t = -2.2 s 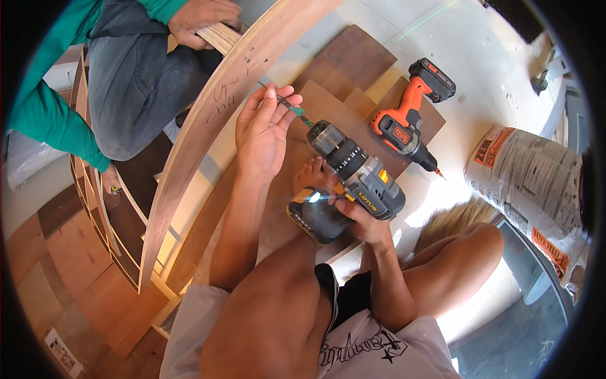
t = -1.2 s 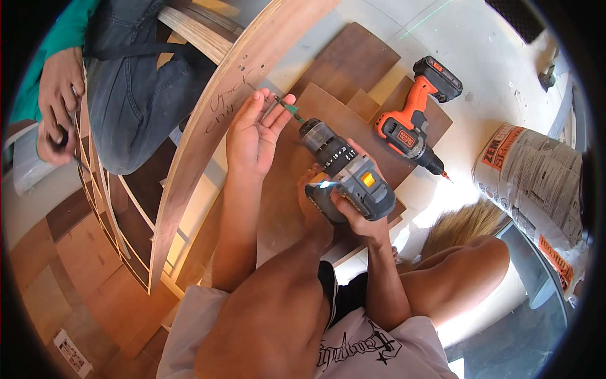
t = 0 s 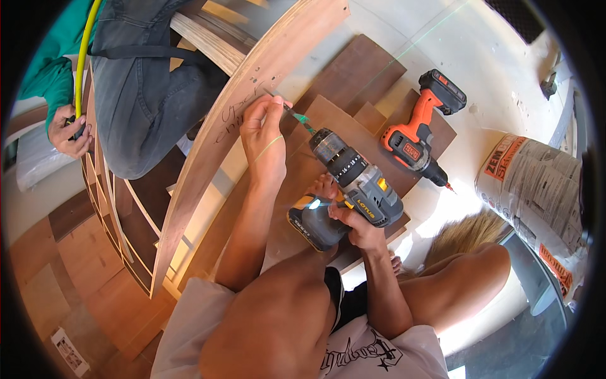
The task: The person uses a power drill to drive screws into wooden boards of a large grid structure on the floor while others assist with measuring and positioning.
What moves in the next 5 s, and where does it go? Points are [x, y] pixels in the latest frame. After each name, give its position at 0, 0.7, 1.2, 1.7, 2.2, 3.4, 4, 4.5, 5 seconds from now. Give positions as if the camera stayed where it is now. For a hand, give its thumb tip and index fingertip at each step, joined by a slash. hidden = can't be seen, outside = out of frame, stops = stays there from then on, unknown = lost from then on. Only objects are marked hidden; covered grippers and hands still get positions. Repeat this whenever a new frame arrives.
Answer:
grey and yellow Lotus cordless drill: [360, 186] [352, 179] [346, 180] [342, 181] [339, 183] [336, 182] [368, 180] [369, 174] [352, 179]
dark screw: [269, 93] [267, 88] [265, 89] [264, 90] [266, 90] hidden [280, 93] [283, 95] [286, 96]
left hand: [276, 100]/[286, 105] [276, 96]/[283, 101] [274, 97]/[280, 104] [272, 97]/[278, 104] [275, 99]/[280, 107] [277, 100]/[285, 99] [287, 97]/[297, 96] [288, 99]/[297, 98] [287, 98]/[295, 104]
right hand: [337, 211]/[346, 166] [334, 204]/[331, 178] [323, 207]/[323, 181] [323, 205]/[322, 181] [319, 205]/[323, 181] [320, 207]/[315, 182] [348, 206]/[342, 185] [352, 203]/[346, 181] [335, 202]/[327, 187]

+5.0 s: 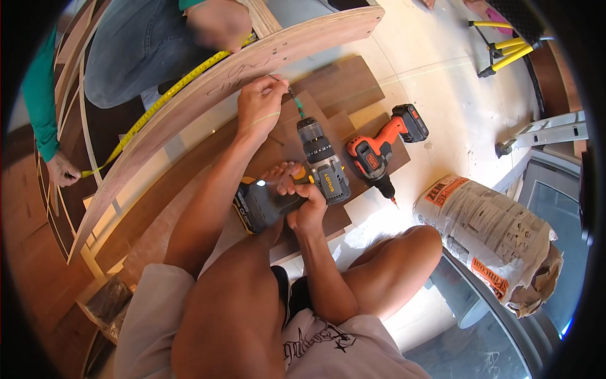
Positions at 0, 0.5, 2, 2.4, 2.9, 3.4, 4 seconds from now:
left hand: [282, 82]/[285, 90] [286, 82]/[289, 87] [289, 77]/[296, 84] [289, 78]/[296, 84] [288, 78]/[296, 84] [288, 76]/[295, 82] [231, 91]/[228, 83]
right hand: [301, 188]/[296, 172] [296, 187]/[293, 171] [296, 186]/[293, 169] [296, 188]/[293, 170] [294, 186]/[291, 169] [294, 185]/[292, 168] [291, 179]/[295, 159]

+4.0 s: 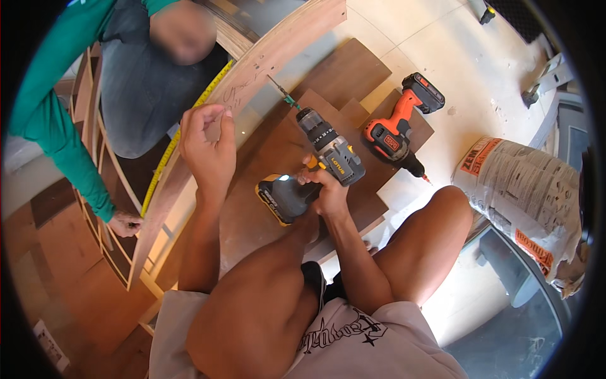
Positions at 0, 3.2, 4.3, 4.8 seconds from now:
grey and yellow Lotus cordless drill: [331, 154] [321, 132] stops
left hand: [226, 113]/[221, 107] [301, 21]/[279, 25] [304, 18]/[279, 23] [304, 17]/[280, 22]
right hand: [311, 176]/[311, 157] [303, 160]/[299, 147] [303, 145]/[302, 139] [303, 146]/[299, 142]

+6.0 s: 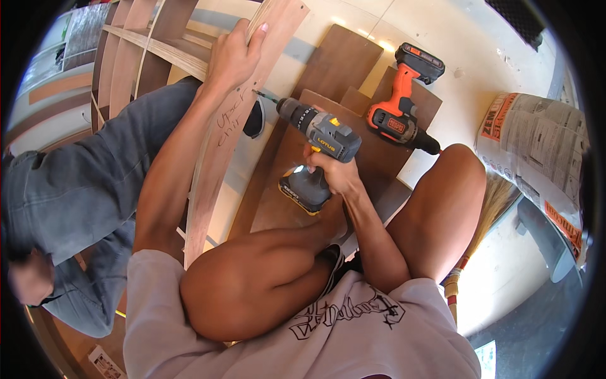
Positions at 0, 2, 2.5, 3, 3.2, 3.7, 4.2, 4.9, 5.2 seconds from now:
grey and yellow Lotus cordless drill: [326, 134] [380, 149] [358, 136] [370, 154] [373, 156] [365, 138] [356, 123] [350, 134] [351, 138]
dark screw: hidden hidden hidden [271, 95] [271, 94] [252, 78] [245, 73] stops
left hand: [266, 26]/[250, 33] [301, 147]/[300, 142] [274, 115]/[282, 109] [254, 93]/[269, 90] [256, 92]/[269, 89] [258, 82]/[266, 74] [247, 76]/[257, 68] [246, 78]/[262, 70] [213, 97]/[208, 92]
right hand: [311, 157]/[308, 124] [366, 177]/[364, 151] [343, 167]/[341, 127] [349, 184]/[346, 151] [354, 185]/[351, 151] [347, 166]/[346, 122] [343, 154]/[342, 98] [334, 163]/[330, 121] [332, 167]/[337, 111]

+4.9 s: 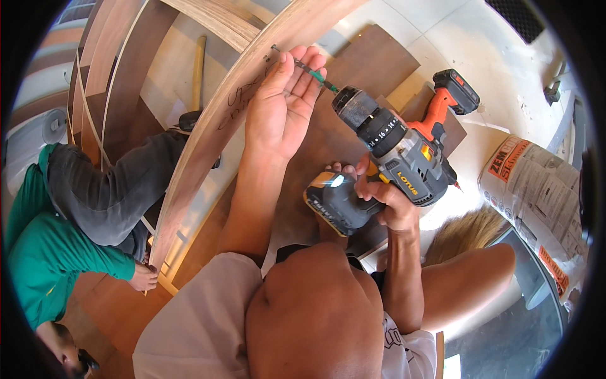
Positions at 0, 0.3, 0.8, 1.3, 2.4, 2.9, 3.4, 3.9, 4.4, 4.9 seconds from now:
grey and yellow Lotus cordless drill: [398, 156] [394, 159] [386, 164] [376, 165] [356, 152] [352, 140] [356, 138] [386, 145] hidden hidden
left hand: [284, 55]/[302, 51] [237, 68]/[226, 60] [263, 80]/[246, 59] [259, 84]/[240, 58] [253, 93]/[239, 64] [263, 80]/[249, 60] [261, 83]/[246, 63] [280, 62]/[265, 30] [269, 71]/[227, 34] [214, 363]/[214, 360]
right hand: [375, 187]/[374, 135] [367, 190]/[381, 124] [358, 190]/[361, 149] [347, 186]/[350, 153] [330, 170]/[352, 111] [328, 170]/[347, 102] [335, 170]/[349, 106] [369, 171]/[396, 116] unknown

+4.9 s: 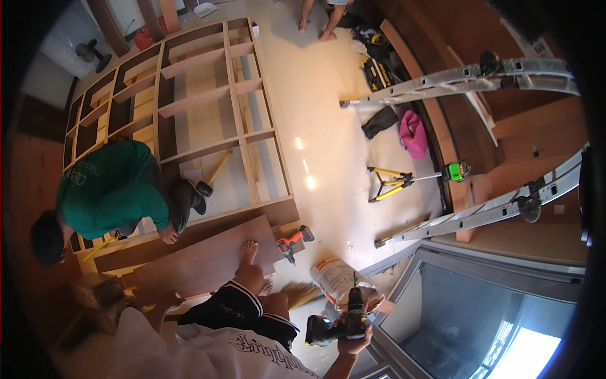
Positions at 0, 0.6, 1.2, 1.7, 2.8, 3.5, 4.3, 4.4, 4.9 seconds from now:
grey and yellow Lotus cordless drill: [350, 320] [344, 293] [361, 292] [346, 291] [316, 290] [313, 299] [274, 282] [258, 278] hidden
left hand: [186, 296]/[181, 299] [217, 321]/[214, 320] unknown
right hand: [375, 328]/[364, 305] [342, 305]/[340, 299] [369, 277]/[365, 280] [343, 283]/[342, 284] [314, 294]/[310, 296] [311, 303]/[309, 303] [266, 277]/[269, 277] [248, 271]/[251, 270] [182, 276]/[187, 275]

